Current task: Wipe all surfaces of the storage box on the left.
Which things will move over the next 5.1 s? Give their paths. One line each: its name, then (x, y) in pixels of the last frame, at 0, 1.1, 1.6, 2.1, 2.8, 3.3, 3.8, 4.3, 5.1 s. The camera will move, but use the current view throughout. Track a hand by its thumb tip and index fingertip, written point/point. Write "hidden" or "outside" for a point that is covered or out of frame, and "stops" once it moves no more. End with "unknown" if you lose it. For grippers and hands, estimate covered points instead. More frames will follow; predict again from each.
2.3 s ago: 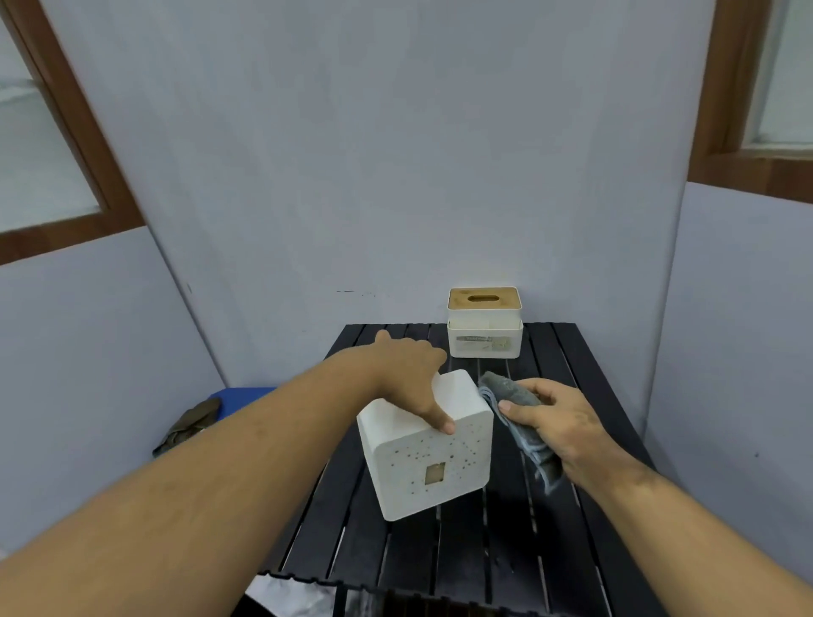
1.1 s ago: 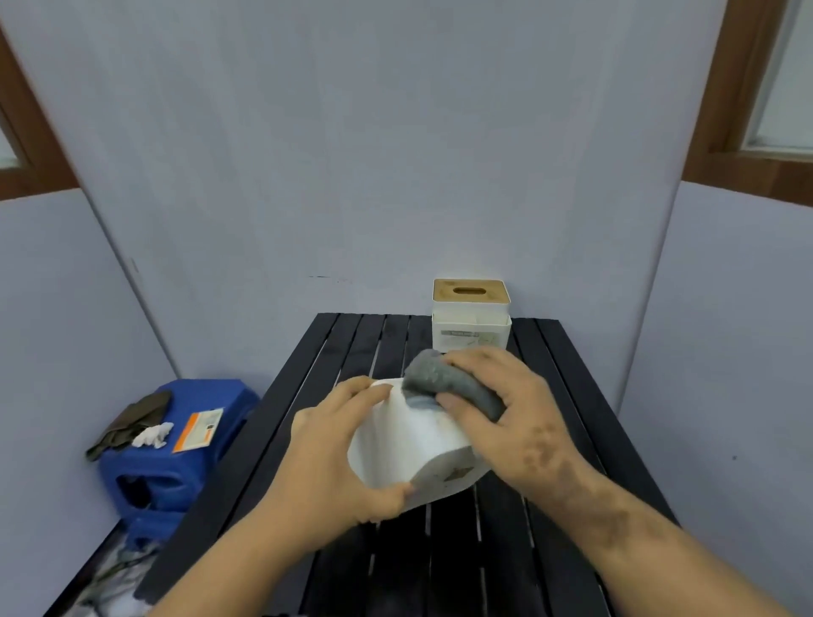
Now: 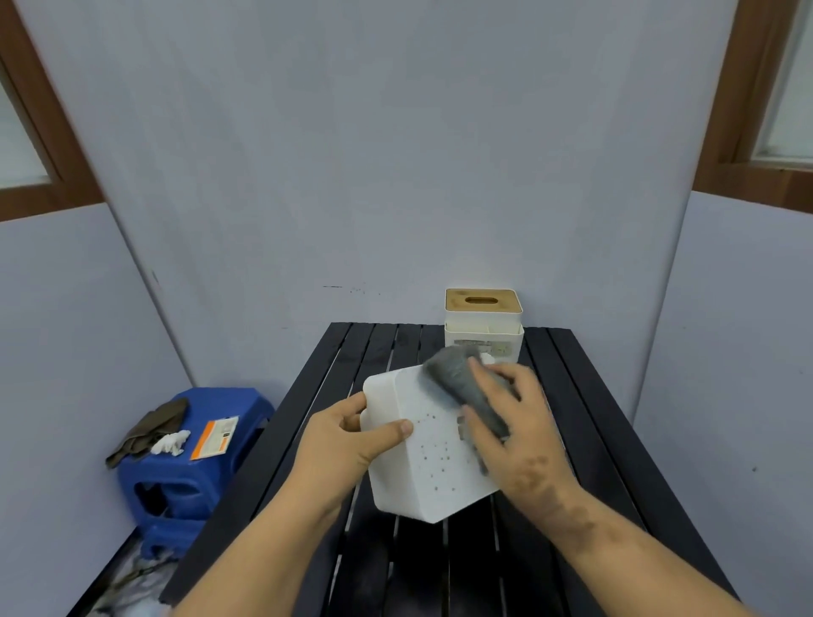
white storage box with wooden lid: (432, 443) (418, 435) (420, 435) (416, 428) (421, 425) (416, 431) (421, 424) (414, 430) (413, 438)
gray cleaning cloth: (465, 384) (437, 382) (467, 379) (440, 430) (415, 452) (481, 405) (416, 471) (466, 410) (398, 395)
left hand: (407, 431)/(402, 399) (395, 423)/(393, 409) (395, 426)/(391, 412) (387, 415)/(387, 417) (385, 418)/(387, 422) (380, 418)/(386, 418) (381, 416)/(386, 421) (381, 419)/(383, 424) (396, 427)/(388, 423)
right hand: (468, 406)/(471, 355) (442, 395)/(441, 356) (467, 400)/(464, 353) (448, 449)/(435, 404) (438, 473)/(403, 432) (492, 423)/(481, 380) (446, 502)/(419, 457) (478, 428)/(475, 393) (418, 421)/(398, 374)

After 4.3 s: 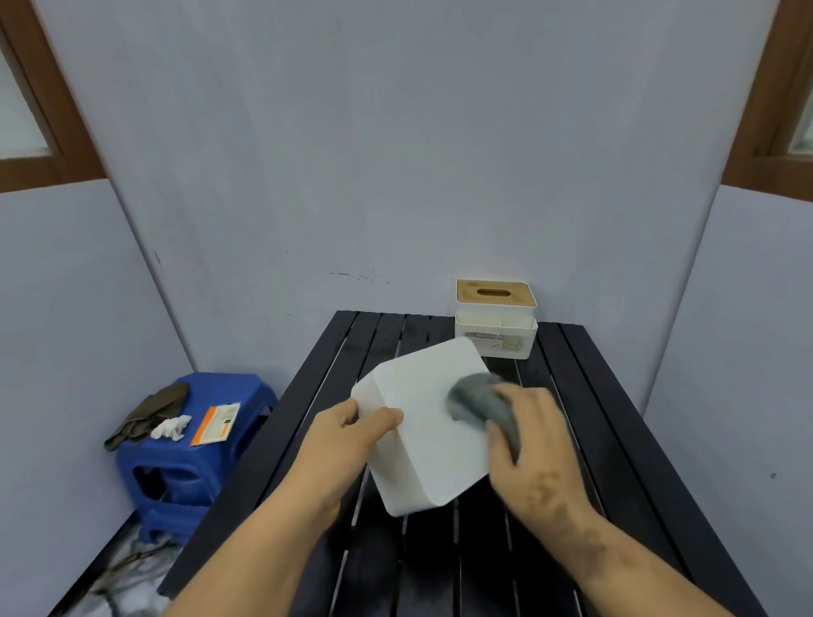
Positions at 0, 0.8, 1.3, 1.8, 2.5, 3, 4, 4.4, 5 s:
white storage box with wooden lid: (428, 425) (429, 433) (426, 430) (432, 428) (461, 448) (463, 443) (468, 467) (479, 471) (486, 475)
gray cleaning cloth: (483, 406) (414, 387) (487, 394) (476, 451) (563, 414) (576, 457) (561, 445) (496, 442) (510, 445)
left hand: (395, 412)/(396, 418) (411, 421)/(402, 416) (399, 417)/(396, 420) (397, 418)/(393, 425) (419, 470)/(417, 398) (407, 491)/(404, 377) (422, 500)/(416, 465) (447, 514)/(435, 483) (446, 525)/(434, 503)
right hand: (496, 425)/(494, 388) (434, 415)/(415, 365) (491, 409)/(487, 372) (486, 488)/(470, 432) (551, 398)/(549, 374) (558, 435)/(556, 408) (545, 444)/(547, 411) (500, 474)/(489, 425) (502, 472)/(496, 420)

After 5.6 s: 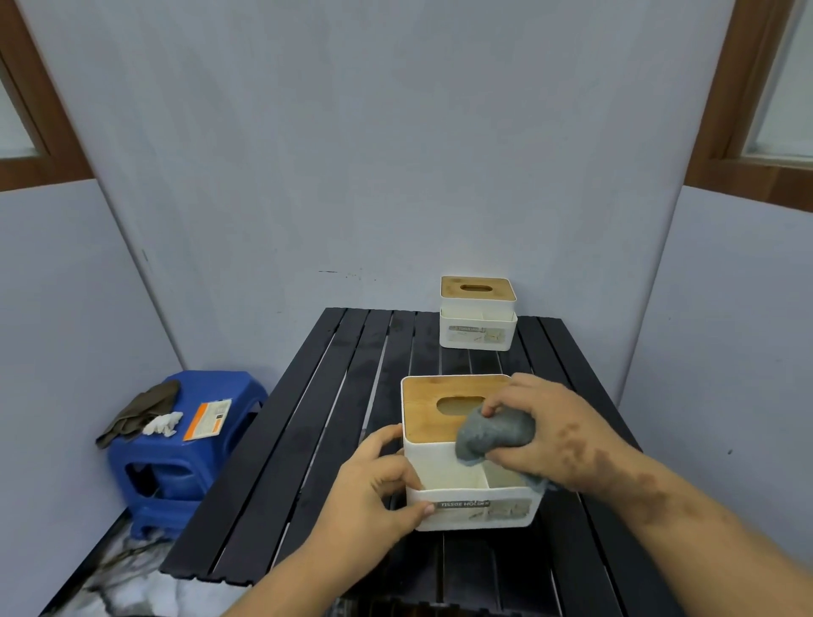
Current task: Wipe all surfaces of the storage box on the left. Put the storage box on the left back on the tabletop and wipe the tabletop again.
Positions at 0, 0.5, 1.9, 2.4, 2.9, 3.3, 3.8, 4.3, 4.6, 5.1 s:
white storage box with wooden lid: (467, 453) (471, 455) (490, 462) (477, 460) (416, 439) (364, 349) (368, 311) stops
gray cleaning cloth: (494, 436) (438, 414) (493, 379) (566, 479) (497, 450) (419, 351) (408, 313) (406, 315) (423, 349) (637, 517)
left hand: (434, 505)/(430, 498) (443, 501)/(434, 502) (452, 500)/(418, 503) (443, 497)/(416, 473) (399, 468)/(365, 413) (353, 370)/(328, 336) (356, 320)/(337, 298) (353, 319)/(333, 295) (361, 336)/(346, 317) (292, 490)/(290, 480)
right hand: (484, 458)/(479, 418) (423, 414)/(435, 393) (492, 380)/(496, 375) (553, 454)/(550, 441) (448, 486)/(491, 409) (384, 376)/(415, 327) (385, 325)/(408, 296) (385, 322)/(411, 304) (404, 356)/(420, 324) (611, 508)/(617, 489)

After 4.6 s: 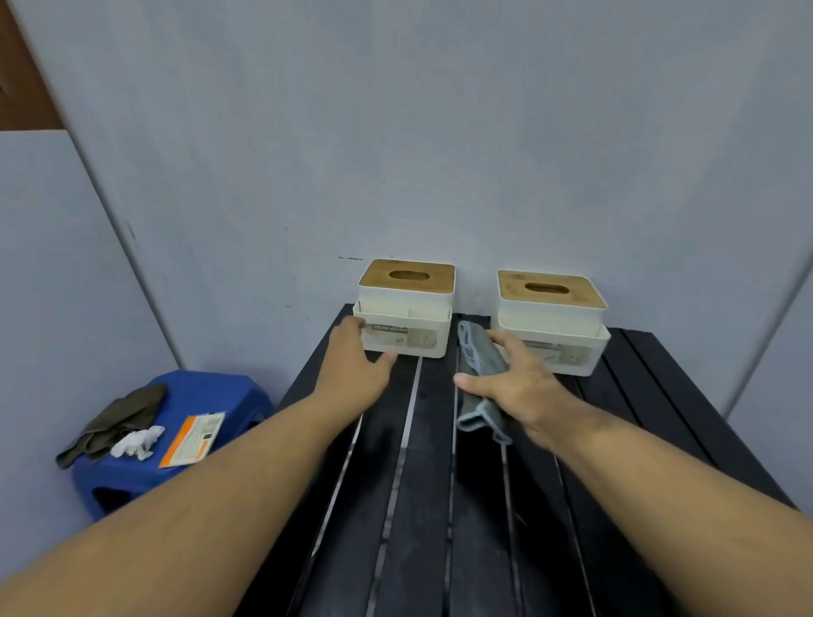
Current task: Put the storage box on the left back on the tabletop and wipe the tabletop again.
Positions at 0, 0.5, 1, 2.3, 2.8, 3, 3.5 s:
gray cleaning cloth: (481, 377) outside outside (318, 576) (340, 426) (423, 415) outside
left hand: (392, 351)/(372, 323) outside/(276, 602) outside/(255, 586) outside/(269, 595) outside/(272, 596) outside/(272, 593) outside/(267, 588)
right hand: (455, 387)/(477, 338) outside outside (334, 597)/(302, 565) (355, 439)/(338, 427) (441, 432)/(421, 419) outside

